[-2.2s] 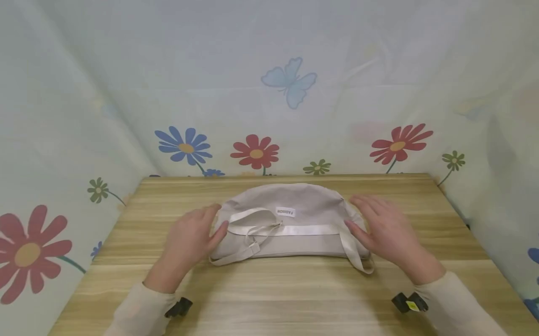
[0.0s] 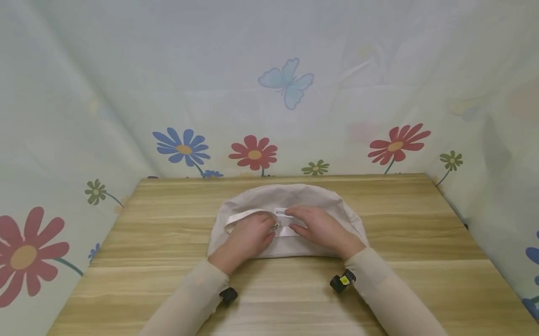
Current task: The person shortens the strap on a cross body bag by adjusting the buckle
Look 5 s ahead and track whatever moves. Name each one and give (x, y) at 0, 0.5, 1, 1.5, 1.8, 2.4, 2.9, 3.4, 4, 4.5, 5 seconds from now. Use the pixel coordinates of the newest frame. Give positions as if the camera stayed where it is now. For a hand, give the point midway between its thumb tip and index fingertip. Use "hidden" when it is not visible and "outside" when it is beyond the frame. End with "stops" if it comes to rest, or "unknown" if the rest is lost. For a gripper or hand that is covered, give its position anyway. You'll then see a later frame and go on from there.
beige crossbody bag with strap: (286, 227) (284, 227) (285, 227) (287, 226) (287, 227) (287, 227) (287, 225) (288, 223) (291, 218) (294, 214) (296, 213)
left hand: (269, 227) (267, 227) (268, 227) (269, 228) (267, 231) (266, 229) (279, 232) (274, 228) (264, 225) (253, 222) (244, 218)
right hand: (282, 219) (280, 220) (284, 219) (279, 220) (273, 223) (275, 228) (285, 224) (293, 219) (313, 212) (335, 205) (363, 197)

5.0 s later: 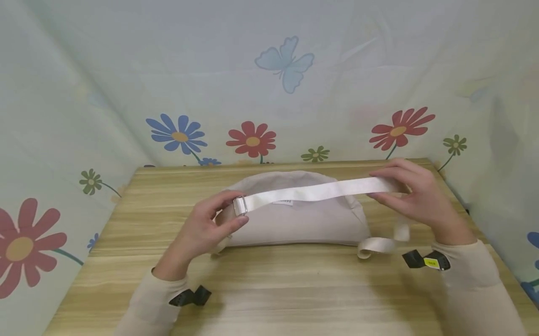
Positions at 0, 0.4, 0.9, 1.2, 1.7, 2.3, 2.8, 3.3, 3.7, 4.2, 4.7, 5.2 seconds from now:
beige crossbody bag with strap: (295, 203) (296, 202) (295, 201) (296, 201) (295, 213) (292, 215) (286, 217) stops
left hand: (242, 208) (230, 204) (221, 203) (224, 202) (234, 203) (259, 210) (269, 215) (271, 218) (265, 216) (264, 216) stops
right hand: (364, 186) (391, 180) (414, 178) (413, 178) (379, 187) (327, 209) (293, 218) (275, 223) (285, 216) (294, 215) (286, 216) (279, 219)

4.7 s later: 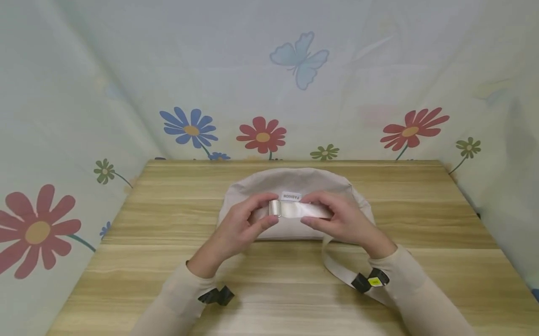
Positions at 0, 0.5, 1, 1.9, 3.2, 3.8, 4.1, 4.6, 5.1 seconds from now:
left hand: (273, 208) (273, 207) (276, 209) (271, 208) (274, 215) (278, 221) (277, 220) (275, 218) (278, 226)
right hand: (296, 212) (289, 215) (287, 214) (296, 216) (291, 221) (286, 221) (285, 221) stops

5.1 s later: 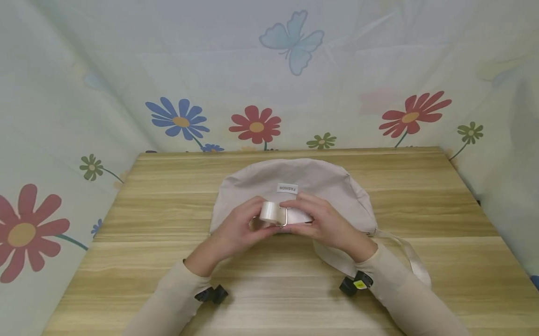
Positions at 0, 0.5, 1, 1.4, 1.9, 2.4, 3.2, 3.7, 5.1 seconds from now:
left hand: (273, 221) (268, 228) (265, 225) (257, 225) (244, 225) (232, 226) (287, 219) (275, 219) (275, 217)
right hand: (277, 218) (278, 223) (282, 221) (285, 219) (289, 217) (291, 214) (285, 214) (299, 217) (300, 216)

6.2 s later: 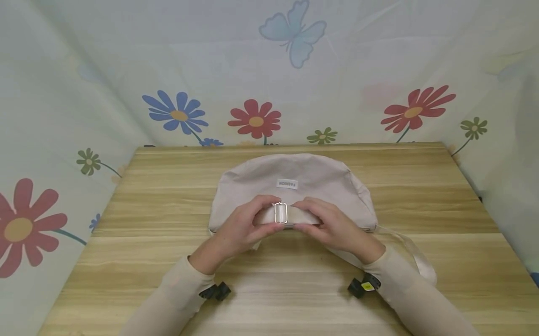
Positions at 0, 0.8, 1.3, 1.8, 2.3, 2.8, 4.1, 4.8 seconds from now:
right hand: (287, 217) (281, 216) (290, 217) (289, 214) (289, 209) (283, 207) (284, 212) (279, 214)

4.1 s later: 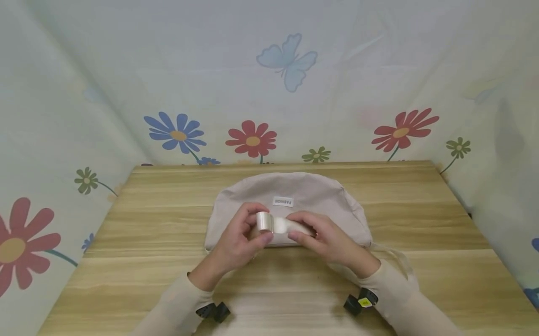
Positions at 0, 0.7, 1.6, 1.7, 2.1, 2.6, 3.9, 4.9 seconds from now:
left hand: (265, 222) (270, 225) (266, 227) (266, 226) (263, 222) (267, 223) (274, 237) (270, 238)

